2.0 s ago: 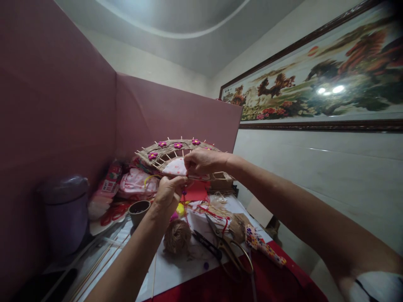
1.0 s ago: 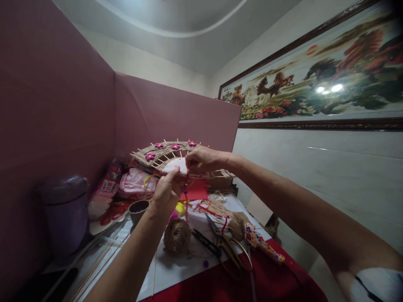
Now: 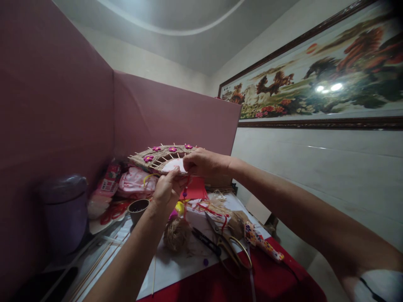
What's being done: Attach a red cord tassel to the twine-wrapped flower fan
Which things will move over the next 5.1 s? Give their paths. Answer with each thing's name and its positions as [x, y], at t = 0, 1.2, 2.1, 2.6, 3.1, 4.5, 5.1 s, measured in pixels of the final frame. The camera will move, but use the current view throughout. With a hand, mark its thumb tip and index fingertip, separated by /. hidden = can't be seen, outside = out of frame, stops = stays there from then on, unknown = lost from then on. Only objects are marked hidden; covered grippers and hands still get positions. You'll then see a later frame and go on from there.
twine-wrapped flower fan: [176, 161] [176, 163] [177, 170] [186, 179] [188, 179] [195, 173] [197, 172]
red cord tassel with bead: [185, 194] [187, 193] [201, 204] [203, 221] [200, 222] stops
left hand: [182, 168]/[181, 165] [182, 168]/[182, 165] [179, 175]/[182, 171] [181, 182]/[181, 180] [182, 182]/[182, 179] [193, 181]/[197, 172] [189, 179]/[191, 172]
right hand: [192, 169]/[189, 174] [191, 167]/[189, 172] [204, 181]/[203, 185] [209, 208]/[204, 208] [205, 210]/[204, 210] [212, 180]/[205, 172] [226, 186]/[225, 183]

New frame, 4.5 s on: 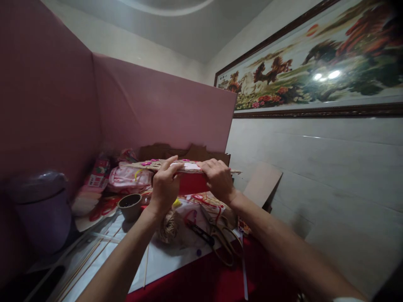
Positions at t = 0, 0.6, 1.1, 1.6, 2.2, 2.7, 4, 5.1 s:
twine-wrapped flower fan: [186, 166] [187, 165] [184, 159] [178, 153] [183, 150] [176, 142] [184, 154] [191, 155]
left hand: [183, 174]/[187, 164] [179, 172]/[181, 165] [173, 166]/[173, 158] [166, 160]/[165, 154] [166, 159]/[166, 153] [157, 152]/[154, 147] [176, 162]/[182, 153] [177, 161]/[181, 153]
right hand: [204, 172]/[197, 164] [218, 178]/[218, 175] [209, 172]/[206, 175] [198, 188]/[200, 185] [202, 167]/[204, 166] [202, 174]/[202, 172] [252, 231]/[249, 222] [256, 234]/[253, 224]

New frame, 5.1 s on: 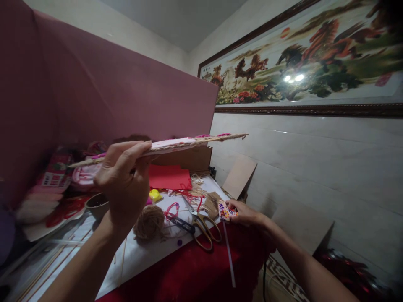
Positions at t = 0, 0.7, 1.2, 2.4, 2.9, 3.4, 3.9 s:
twine-wrapped flower fan: [167, 146] [171, 150] [169, 153] [164, 152] [164, 152] [164, 151] [160, 154]
floral-patterned hot glue gun: [227, 211] [230, 204] hidden [243, 179] [236, 180] stops
left hand: [152, 153]/[155, 143] [156, 156]/[161, 147] [158, 158]/[163, 149] [157, 157]/[160, 150] [157, 156]/[160, 150] [154, 157]/[159, 149] [149, 159]/[156, 151]

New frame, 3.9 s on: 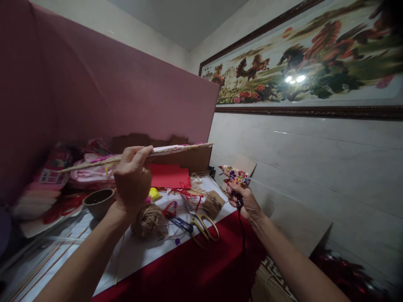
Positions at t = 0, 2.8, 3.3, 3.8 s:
twine-wrapped flower fan: [159, 152] [174, 163] stops
left hand: [148, 157]/[155, 149] [171, 182]/[183, 166] stops

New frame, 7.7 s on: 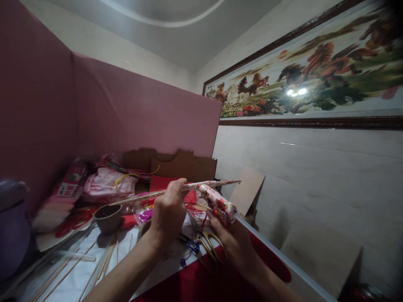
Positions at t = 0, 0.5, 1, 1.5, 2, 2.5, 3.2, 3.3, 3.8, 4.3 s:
twine-wrapped flower fan: [179, 189] [179, 189] [179, 189] [180, 187] [174, 183] [175, 182] [169, 178] [167, 177] [164, 177] [163, 177]
floral-patterned hot glue gun: hidden [223, 201] [222, 201] [243, 196] [235, 221] [229, 219] [236, 226] stops
left hand: [182, 188]/[188, 182] [182, 188]/[186, 181] [183, 189]/[187, 182] [178, 187]/[183, 180] [170, 184]/[175, 174] [171, 183]/[176, 173] [163, 180]/[169, 169] [162, 180]/[168, 169] [161, 179]/[167, 168] [159, 179]/[165, 168]

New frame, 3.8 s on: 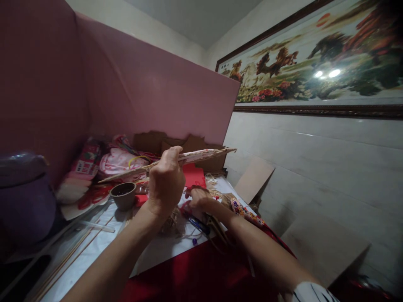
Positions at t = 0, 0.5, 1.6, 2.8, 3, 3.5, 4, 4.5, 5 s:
twine-wrapped flower fan: [179, 159] [178, 159] [174, 183] [167, 205] [171, 209] stops
red cord tassel with bead: [186, 206] [186, 201] [219, 225] [211, 237] [214, 241] [220, 244] [219, 246] [217, 243] [220, 242]
left hand: [176, 161]/[183, 150] [174, 161]/[181, 149] [174, 177]/[176, 169] [168, 214]/[177, 200] [183, 223]/[187, 208] [207, 236]/[212, 241] [200, 232]/[203, 236] [199, 232]/[203, 236] [210, 226]/[205, 229]
right hand: [190, 202]/[187, 198] [184, 196]/[182, 191] [213, 206]/[213, 206] [206, 214]/[207, 214] [207, 218]/[209, 216] [216, 222]/[210, 234] [223, 220]/[211, 241] [217, 233]/[213, 242] [217, 238]/[215, 245]

